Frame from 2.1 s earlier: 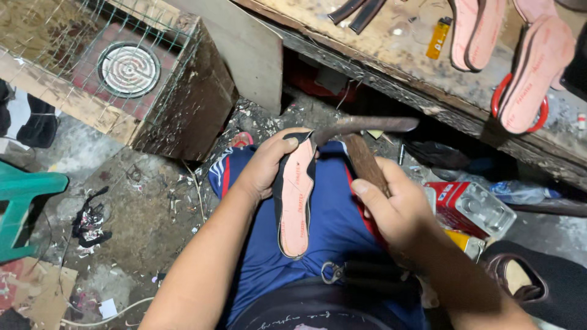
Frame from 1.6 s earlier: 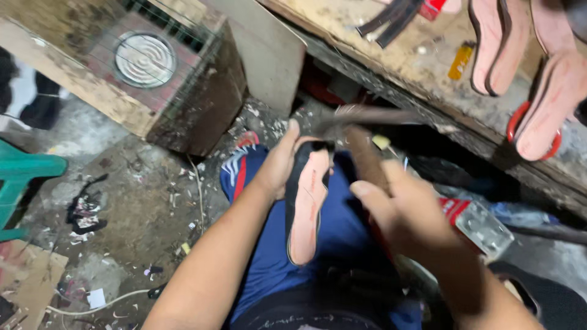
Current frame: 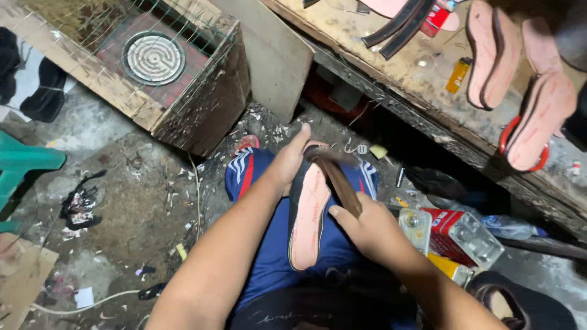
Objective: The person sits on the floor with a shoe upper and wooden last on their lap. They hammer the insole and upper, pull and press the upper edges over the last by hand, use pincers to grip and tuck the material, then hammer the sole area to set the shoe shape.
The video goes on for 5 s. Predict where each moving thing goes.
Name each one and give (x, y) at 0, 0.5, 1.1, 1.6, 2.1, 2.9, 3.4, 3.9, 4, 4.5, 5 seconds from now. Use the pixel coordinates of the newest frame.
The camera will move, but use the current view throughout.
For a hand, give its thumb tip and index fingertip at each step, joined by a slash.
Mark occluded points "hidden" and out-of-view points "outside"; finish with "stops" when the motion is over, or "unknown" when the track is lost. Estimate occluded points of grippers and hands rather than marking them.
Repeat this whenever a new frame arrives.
black shoe upper with pink insole on wooden last: (309, 206) (301, 193) (248, 174) (251, 172) (279, 215) (328, 191) (343, 190) (333, 180) (335, 180) (335, 196) (343, 201)
wooden-handled cobbler hammer: (341, 183) (429, 142) (442, 81) (443, 89) stops
metal pincers with grey handles: (364, 282) (364, 282) (364, 282) (366, 278) (328, 298) (382, 236) (397, 221) (365, 207) (367, 213) (380, 251) (388, 238)
left hand: (305, 122)/(332, 151) (308, 168)/(312, 143) (225, 136)/(222, 117) (261, 162)/(250, 137) (300, 241)/(304, 203) (353, 208)/(331, 166) (364, 207)/(354, 167) (328, 184)/(332, 155) (336, 188)/(339, 160) (340, 203)/(345, 185) (346, 209)/(348, 186)
right hand: (339, 212)/(350, 209) (421, 165)/(423, 157) (446, 94)/(462, 96) (356, 283)/(369, 250) (323, 261)/(292, 249) (366, 219)/(359, 184) (392, 216)/(394, 198) (341, 201)/(352, 174) (351, 221)/(361, 192) (336, 240)/(338, 224) (354, 221)/(365, 212)

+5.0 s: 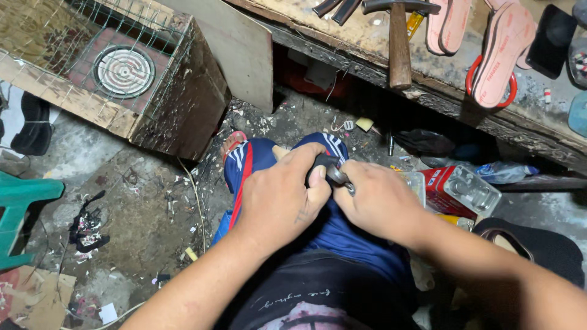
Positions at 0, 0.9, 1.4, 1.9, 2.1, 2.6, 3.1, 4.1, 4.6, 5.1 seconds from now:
black shoe upper with pink insole on wooden last: (316, 167) (309, 172) (310, 163) (299, 175) (301, 177) (294, 176) (291, 176) (285, 175) (280, 176) (272, 176)
metal pincers with grey handles: (346, 183) (330, 198) (320, 191) (315, 219) (325, 211) (326, 225) (321, 217) (288, 215) (284, 214) (271, 210)
left hand: (320, 173)/(319, 152) (309, 178)/(312, 158) (313, 167)/(311, 148) (300, 179)/(305, 167) (303, 186)/(304, 168) (317, 201)/(322, 174) (302, 199)/(299, 173) (287, 197)/(288, 175) (280, 201)/(275, 177) (260, 194)/(256, 173)
right hand: (336, 188)/(346, 177) (320, 203)/(328, 192) (313, 188)/(327, 179) (309, 226)/(305, 217) (312, 216)/(318, 206) (335, 245)/(329, 225) (325, 231)/(324, 209) (298, 225)/(303, 212) (297, 228)/(306, 223) (284, 225)/(287, 222)

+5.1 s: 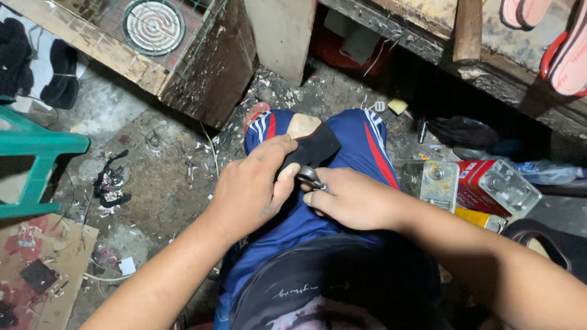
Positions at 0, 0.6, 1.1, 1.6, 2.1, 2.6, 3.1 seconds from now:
black shoe upper with pink insole on wooden last: (307, 149) (297, 148) (286, 144) stops
metal pincers with grey handles: (317, 184) (301, 182) (293, 196) (298, 193) (291, 193) (283, 185) (284, 183)
left hand: (293, 168)/(291, 144) (283, 166)/(278, 143) (261, 152)/(259, 139) (262, 154)/(260, 140) (260, 157)/(257, 142) (264, 165)/(256, 151) (265, 157)/(241, 149)
right hand: (312, 202)/(314, 200) (293, 191)/(302, 199) (281, 203)/(271, 194) (284, 199)/(277, 198) (285, 206)/(281, 202) (281, 194)/(284, 189) (263, 189)/(272, 199)

